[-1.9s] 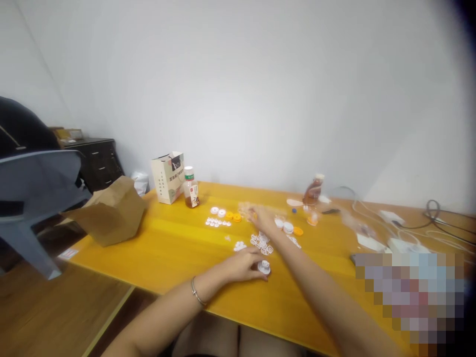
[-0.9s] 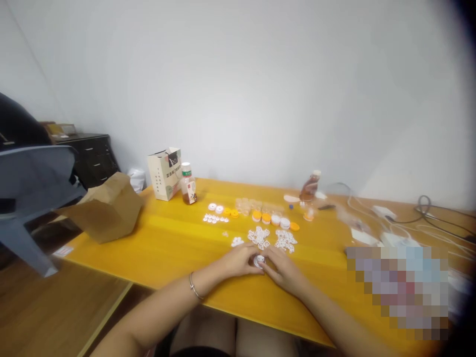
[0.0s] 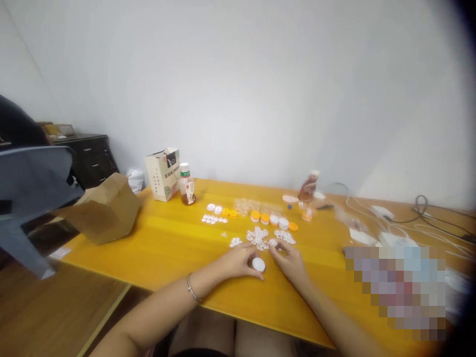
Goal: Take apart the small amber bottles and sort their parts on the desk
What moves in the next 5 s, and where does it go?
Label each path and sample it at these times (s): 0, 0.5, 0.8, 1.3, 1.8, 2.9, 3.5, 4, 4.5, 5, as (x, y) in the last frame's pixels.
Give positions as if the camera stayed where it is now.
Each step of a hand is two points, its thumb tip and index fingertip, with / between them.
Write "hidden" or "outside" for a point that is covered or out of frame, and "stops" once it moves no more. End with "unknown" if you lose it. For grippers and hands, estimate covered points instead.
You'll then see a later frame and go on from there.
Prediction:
small white plastic insert: (273, 243) (263, 231) (262, 233) (259, 233) (261, 236) (260, 235) (258, 232) stops
left hand: (265, 282)/(259, 261) (260, 234)/(263, 227) (262, 236)/(261, 232) (259, 237)/(261, 231) (258, 238)/(262, 238) (259, 240)/(261, 234) (256, 236)/(257, 230) (255, 236)/(261, 229) (256, 239)/(261, 235) (253, 234)/(254, 238)
right hand: (269, 244)/(269, 247) (263, 235)/(260, 242) (261, 235)/(260, 246) (263, 234)/(259, 237) (262, 232)/(256, 237) (261, 231)/(262, 235) (262, 230)/(261, 231) (263, 229)/(261, 227) (260, 238)/(257, 231) (262, 237)/(258, 237)

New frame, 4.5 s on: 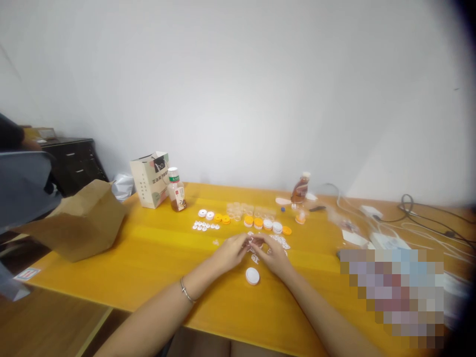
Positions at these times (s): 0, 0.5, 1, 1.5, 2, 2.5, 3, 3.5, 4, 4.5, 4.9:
left hand: (249, 247)/(255, 242) (246, 241)/(247, 245) (245, 242)/(247, 249) (245, 242)/(246, 250) (244, 241)/(245, 249) (244, 240)/(243, 250) (238, 233)/(240, 240) (240, 237)/(240, 243) (247, 241)/(250, 242) (256, 266)/(258, 265) (253, 259)/(256, 256)
right hand: (253, 246)/(250, 238) (255, 245)/(251, 244) (255, 240)/(251, 242) (252, 244)/(249, 243) (252, 241)/(251, 245) (254, 238)/(254, 240) (251, 238)/(248, 237) (251, 237)/(249, 234) (254, 241)/(250, 236) (287, 237)/(286, 239) (288, 242)/(291, 242)

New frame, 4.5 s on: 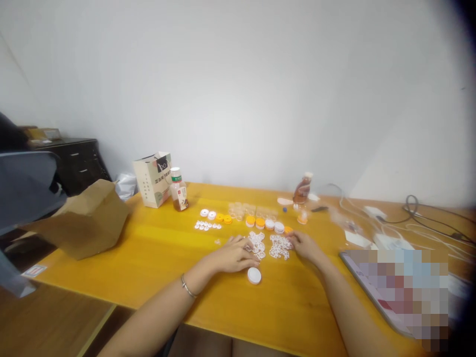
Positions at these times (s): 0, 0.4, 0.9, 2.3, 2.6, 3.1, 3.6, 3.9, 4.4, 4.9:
white round cap: (254, 275) (254, 275) (254, 275) (290, 227) stops
left hand: (257, 266)/(260, 264) (255, 259)/(257, 256) (253, 288)/(255, 270) (255, 282)/(254, 268) (255, 283)/(254, 268) (249, 279)/(254, 267) (254, 278)/(249, 272) (250, 275)/(247, 273) (236, 249)/(236, 250) (234, 249)/(235, 250)
right hand: (289, 237)/(287, 239) (290, 242)/(292, 242) (291, 244)/(294, 246) (289, 229)/(294, 221) (289, 228)/(295, 221) (261, 262)/(263, 257) (259, 280)/(252, 272) (254, 279)/(254, 272) stops

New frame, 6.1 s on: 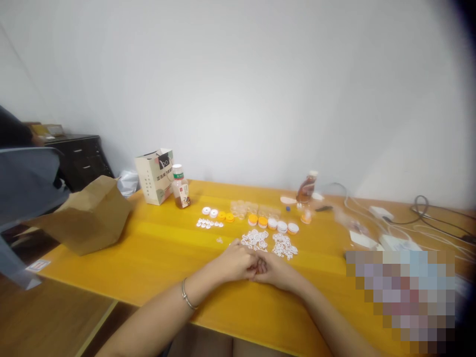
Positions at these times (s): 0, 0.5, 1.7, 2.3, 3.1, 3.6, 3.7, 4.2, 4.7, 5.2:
orange plastic ring cap: hidden (252, 270) (256, 269) (256, 271) (256, 272) (257, 272) (257, 273) (255, 267) (261, 255) (257, 253)
left hand: (254, 271)/(253, 270) (246, 253)/(242, 255) (253, 271)/(253, 270) (257, 269)/(251, 267) (255, 265)/(251, 266) (256, 265)/(251, 267) (257, 265)/(251, 265) (217, 237)/(215, 240) (235, 239)/(236, 240) (250, 253)/(250, 254)
right hand: (252, 277)/(254, 269) (254, 278)/(256, 268) (255, 277)/(258, 268) (256, 277)/(256, 267) (258, 274)/(261, 266) (257, 274)/(259, 266) (257, 275)/(259, 266) (258, 276)/(259, 267) (260, 261)/(261, 256) (260, 258)/(255, 247)

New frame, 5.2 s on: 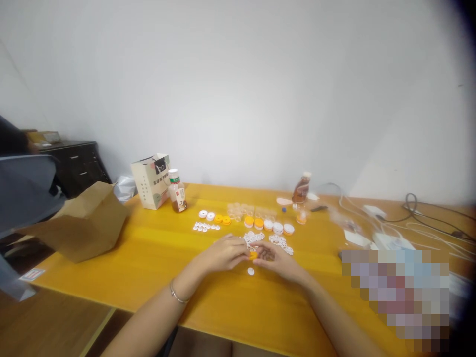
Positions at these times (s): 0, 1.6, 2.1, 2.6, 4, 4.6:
orange plastic ring cap: (252, 255) (192, 216) stops
small white disc: (251, 272) hidden hidden (216, 228) (210, 232) (210, 232)
small amber bottle with orange cap: (301, 217) (304, 216) (307, 232) (287, 268) (256, 268) (254, 269)
left hand: (245, 255)/(246, 256) (255, 278)/(258, 278) (253, 271)/(252, 275) (216, 230)/(220, 226) (256, 278)/(253, 269) (254, 279)/(253, 270)
right hand: (255, 259)/(251, 249) (297, 216)/(303, 211) (299, 229)/(304, 227) (282, 265)/(284, 260) (254, 268)/(255, 265) (257, 270)/(254, 255)

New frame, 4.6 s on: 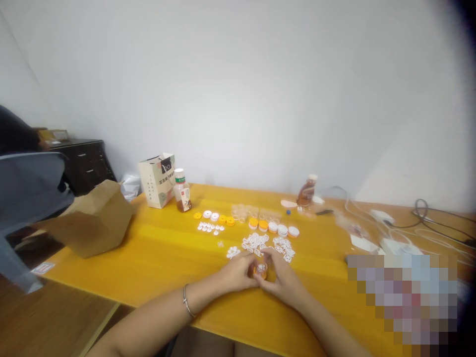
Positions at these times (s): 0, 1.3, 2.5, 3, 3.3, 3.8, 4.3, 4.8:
small white plastic insert: hidden (261, 271) (261, 272) (267, 260) (267, 248) (259, 240) (259, 246) (260, 249)
left hand: (259, 281)/(258, 272) (264, 287)/(257, 273) (263, 286)/(255, 275) (260, 286)/(255, 275) (265, 290)/(264, 258) (261, 241)/(261, 237) (259, 249)/(263, 247) (260, 251)/(263, 248)
right hand: (262, 271)/(260, 256) (252, 211)/(252, 207) (259, 273)/(261, 277) (264, 260)/(263, 263) (264, 249)/(260, 243) (262, 242)/(261, 245) stops

